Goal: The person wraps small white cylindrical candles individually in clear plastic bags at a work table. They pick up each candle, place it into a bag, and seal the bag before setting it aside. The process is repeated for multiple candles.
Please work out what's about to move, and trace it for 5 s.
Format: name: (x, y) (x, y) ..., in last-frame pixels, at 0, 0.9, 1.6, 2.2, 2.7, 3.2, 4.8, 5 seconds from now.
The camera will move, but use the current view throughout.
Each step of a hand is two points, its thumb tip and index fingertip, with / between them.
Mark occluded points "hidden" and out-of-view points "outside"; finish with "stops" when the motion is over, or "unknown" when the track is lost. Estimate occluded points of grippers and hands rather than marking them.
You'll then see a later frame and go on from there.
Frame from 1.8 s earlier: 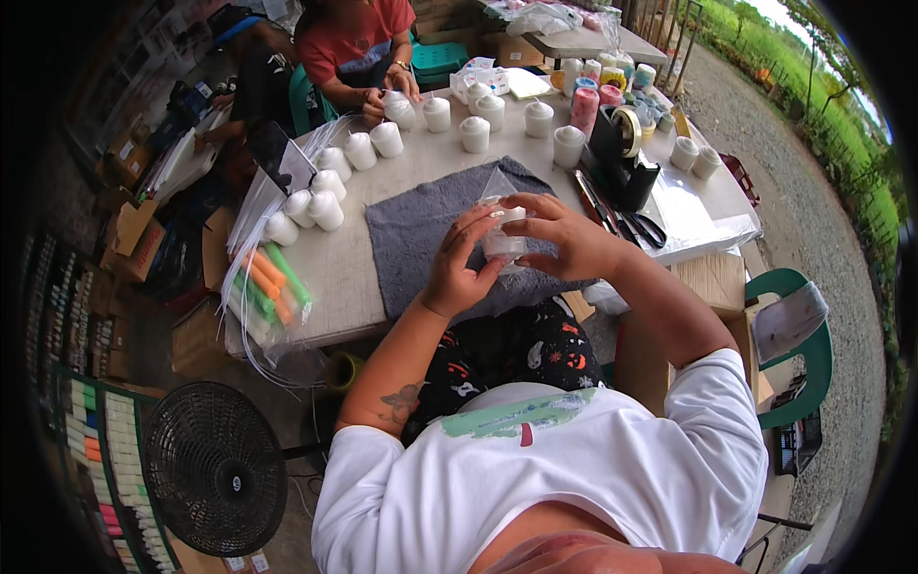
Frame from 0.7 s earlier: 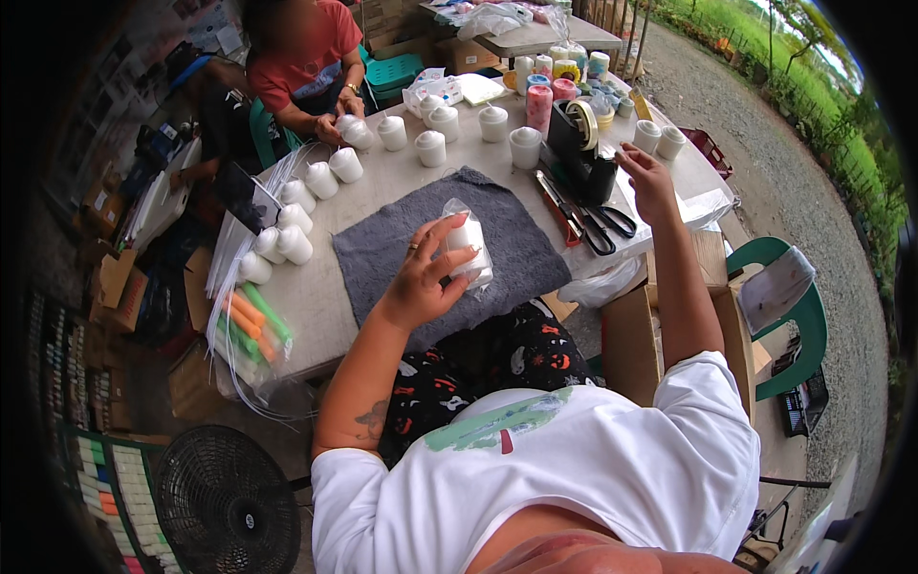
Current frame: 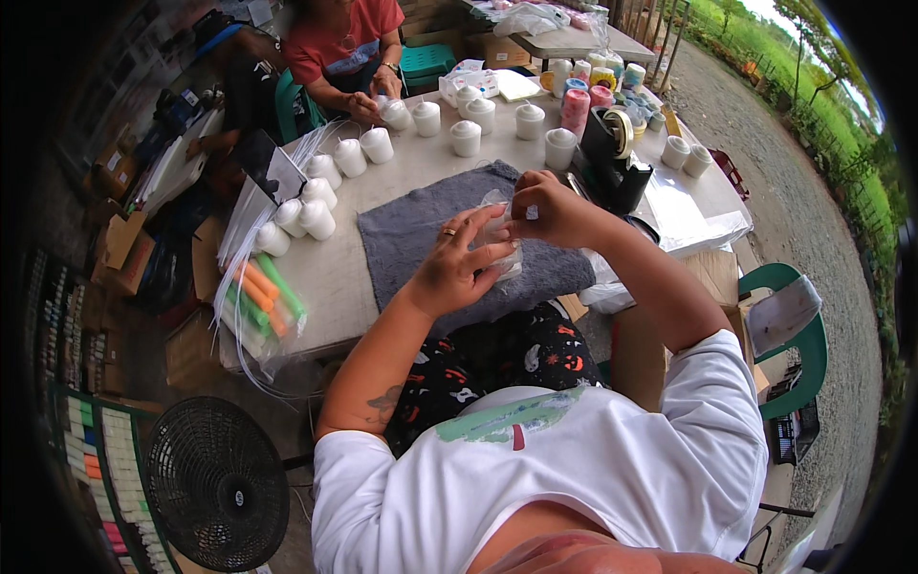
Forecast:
white candles in a clear plastic bag: (498, 238) (502, 238) (507, 234) (506, 233) (510, 231) (508, 234) (485, 248) (482, 252)
left hand: (495, 270)/(512, 250) (522, 268)/(480, 188) (519, 257)/(477, 180) (524, 257)/(473, 179) (526, 258)/(478, 179) (528, 261)/(477, 179) (519, 298)/(524, 249) (518, 300)/(515, 249)
right hand: (507, 236)/(517, 219) (519, 253)/(523, 240) (634, 146)/(632, 147) (558, 263)/(560, 253) (503, 215)/(518, 174) (633, 152)/(631, 163) (564, 239)/(557, 244) (552, 255)/(553, 236)

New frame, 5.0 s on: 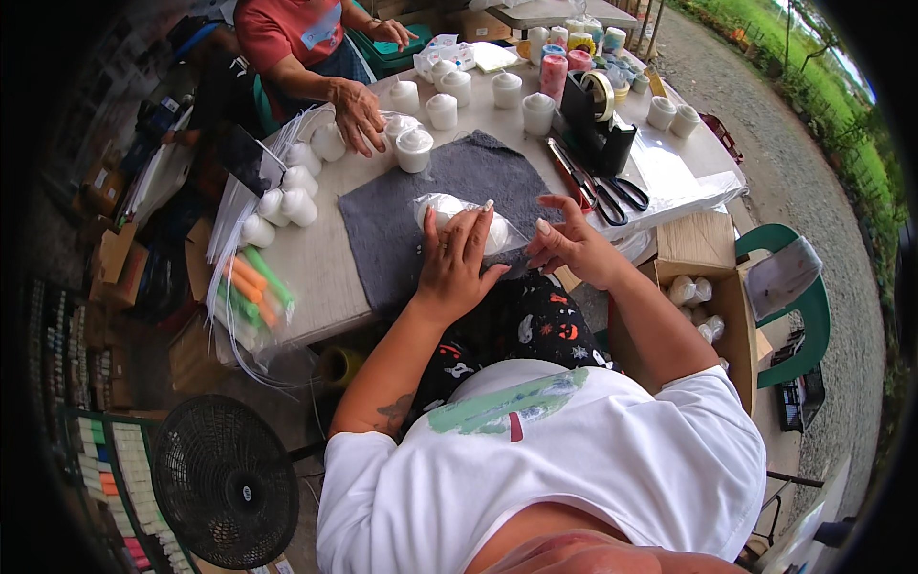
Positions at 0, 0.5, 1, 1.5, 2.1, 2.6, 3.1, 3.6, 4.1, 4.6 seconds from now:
left hand: (505, 269)/(496, 217) (495, 276)/(500, 216) (498, 264)/(498, 215) (478, 274)/(498, 219) (467, 235)/(454, 192) (479, 191)/(482, 189) (489, 274)/(484, 205) (498, 267)/(477, 212) (467, 275)/(483, 208) (488, 247)/(448, 188)
right hand: (534, 220)/(536, 201) (505, 242)/(518, 190) (510, 240)/(525, 241) (503, 263)/(504, 239) (596, 114)/(611, 114) (629, 147)/(625, 148) (535, 213)/(526, 232) (494, 250)/(510, 251) (513, 222)/(522, 169) (628, 118)/(623, 118)

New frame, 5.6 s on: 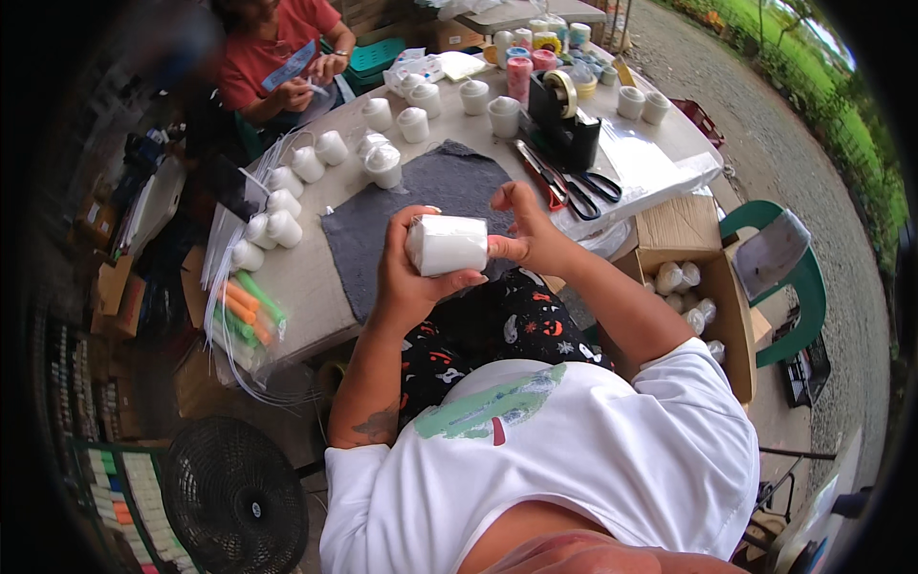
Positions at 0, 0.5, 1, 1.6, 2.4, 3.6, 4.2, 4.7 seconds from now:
white candles in a clear plastic bag: (449, 244) (645, 288) (667, 299) hidden hidden hidden hidden hidden
white candles in a clear plastic bag: (380, 159) (380, 159) (380, 159) (380, 159) (373, 162) (417, 203) (436, 191) (435, 195)
left hand: (479, 276)/(431, 214) (600, 299)/(593, 242) (533, 302)/(527, 268) (598, 326)/(766, 370) (402, 395)/(387, 390) (416, 238)/(412, 234) (441, 240)/(433, 227) (460, 249)/(458, 232)
right hand: (480, 258)/(492, 198) (653, 271)/(639, 259) (681, 282)/(692, 302) (698, 249)/(709, 245) (370, 175)/(403, 125) (452, 196)/(410, 172) (460, 239)/(441, 186) (465, 223)/(448, 191)

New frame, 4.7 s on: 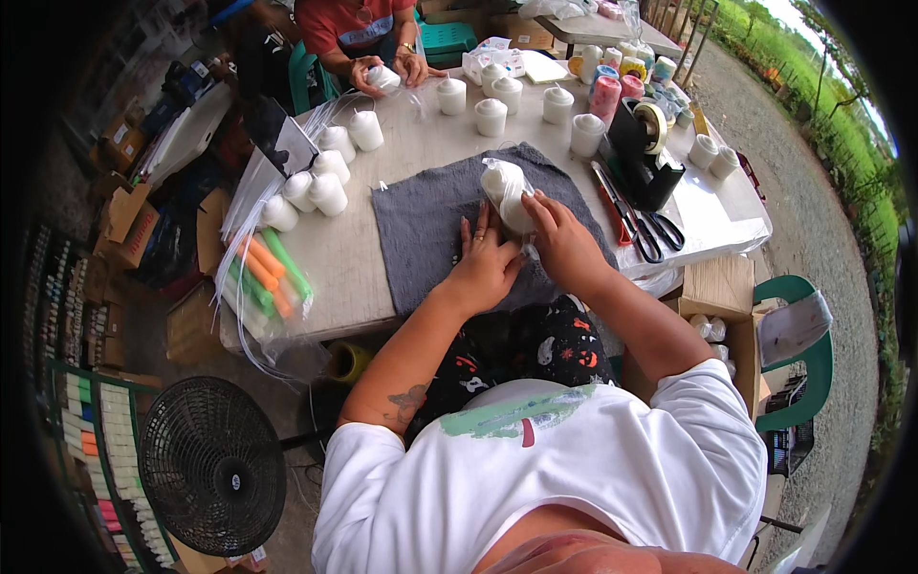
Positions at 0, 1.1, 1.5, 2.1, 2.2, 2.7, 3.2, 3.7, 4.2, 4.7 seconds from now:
white candles in a clear plastic bag: (509, 197) (515, 209) (516, 211) (521, 219) (523, 218) (520, 229) (529, 226) stops
left hand: (519, 258)/(521, 240) (497, 158)/(482, 168) (526, 234)/(482, 181) (527, 247)/(495, 197) (523, 248)/(503, 204) (519, 266)/(534, 242) (524, 266)/(547, 256) (525, 266)/(549, 258) (531, 268)/(543, 223) (542, 261)/(532, 197)
right hand: (533, 234)/(525, 196) (537, 149)/(536, 162) (559, 164)/(545, 171) (539, 242)/(526, 213) (541, 244)/(528, 219) (641, 158)/(642, 148) (671, 183)/(668, 183) (544, 237)/(556, 227) (564, 247)/(567, 229) (624, 184)/(627, 173)

